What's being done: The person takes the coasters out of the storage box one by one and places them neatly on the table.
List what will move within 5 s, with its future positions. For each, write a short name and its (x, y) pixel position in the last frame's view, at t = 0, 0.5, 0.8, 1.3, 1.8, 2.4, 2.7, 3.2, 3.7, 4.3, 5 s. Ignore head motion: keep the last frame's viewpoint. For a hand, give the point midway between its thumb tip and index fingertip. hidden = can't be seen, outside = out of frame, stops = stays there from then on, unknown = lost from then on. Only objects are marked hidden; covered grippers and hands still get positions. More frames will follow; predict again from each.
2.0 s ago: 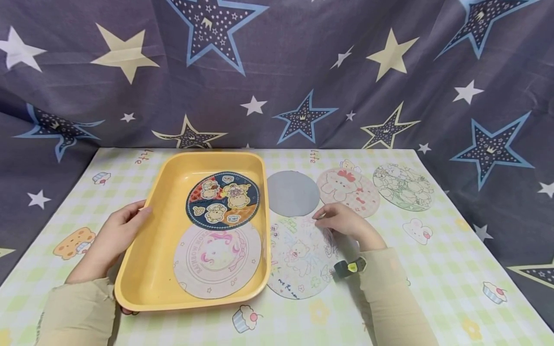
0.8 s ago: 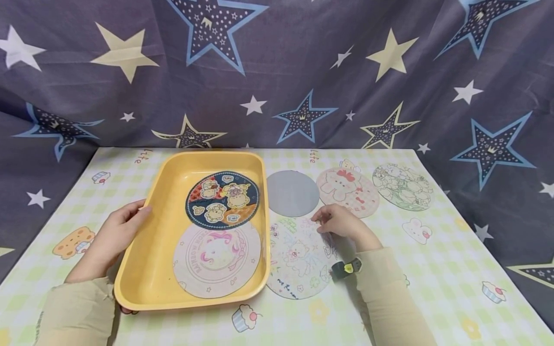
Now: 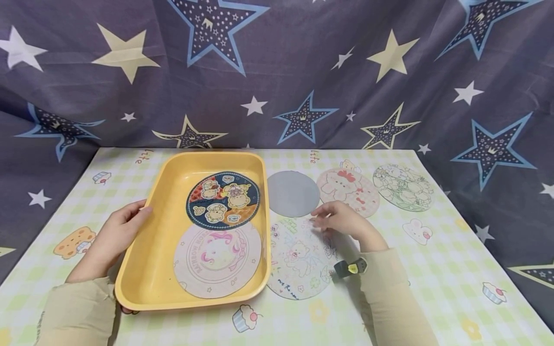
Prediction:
right hand: (306, 219) (304, 213) (303, 211) (303, 206) (300, 203) (290, 205) (286, 204) (283, 203) (275, 196) (265, 182) (246, 167)

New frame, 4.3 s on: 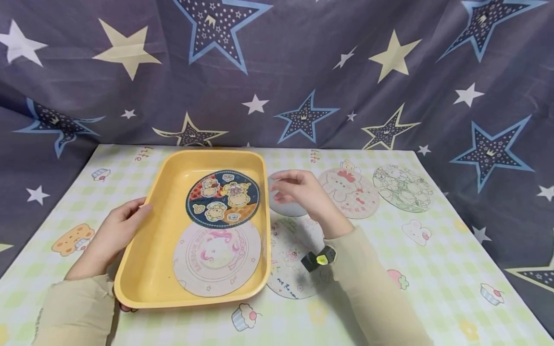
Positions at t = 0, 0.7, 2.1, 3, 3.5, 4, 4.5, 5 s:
right hand: (266, 181) (247, 166) (228, 154) (227, 157) (228, 163) (227, 165) (228, 168) (227, 170)

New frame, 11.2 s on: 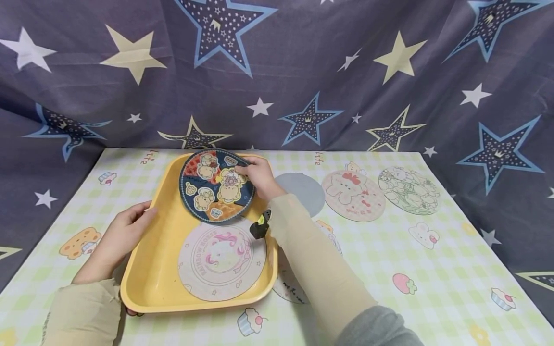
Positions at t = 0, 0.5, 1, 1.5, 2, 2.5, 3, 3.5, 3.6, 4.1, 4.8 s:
dark blue cartoon coaster: (217, 185) (214, 180) (214, 175) (213, 174) (212, 175) (212, 177) (212, 179) (211, 182) (210, 182) (213, 177) (214, 171)
right hand: (229, 166) (230, 160) (232, 158) (233, 159) (234, 160) (235, 162) (236, 164) (237, 167) (237, 167) (239, 165) (241, 159)

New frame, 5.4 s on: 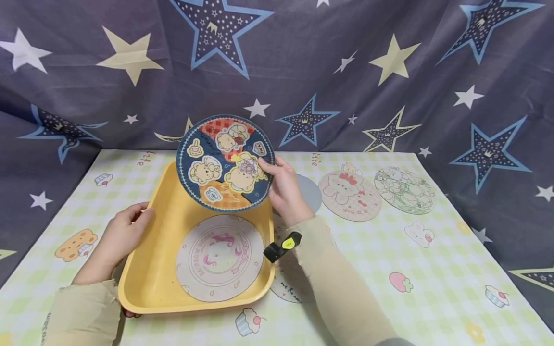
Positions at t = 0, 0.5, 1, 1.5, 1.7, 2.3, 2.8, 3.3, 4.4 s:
dark blue cartoon coaster: (226, 164) (242, 168) (256, 179) (265, 190) (270, 194) (284, 207) (302, 217) (323, 220) (362, 226)
right hand: (252, 155) (267, 161) (279, 170) (289, 180) (294, 184) (307, 196) (323, 205) (341, 209) (378, 217)

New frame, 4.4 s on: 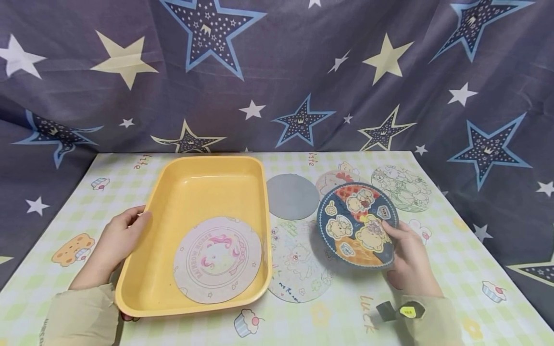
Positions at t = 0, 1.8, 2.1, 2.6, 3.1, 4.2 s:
dark blue cartoon coaster: (358, 225) hidden (377, 246) (379, 243) (372, 244) (366, 248)

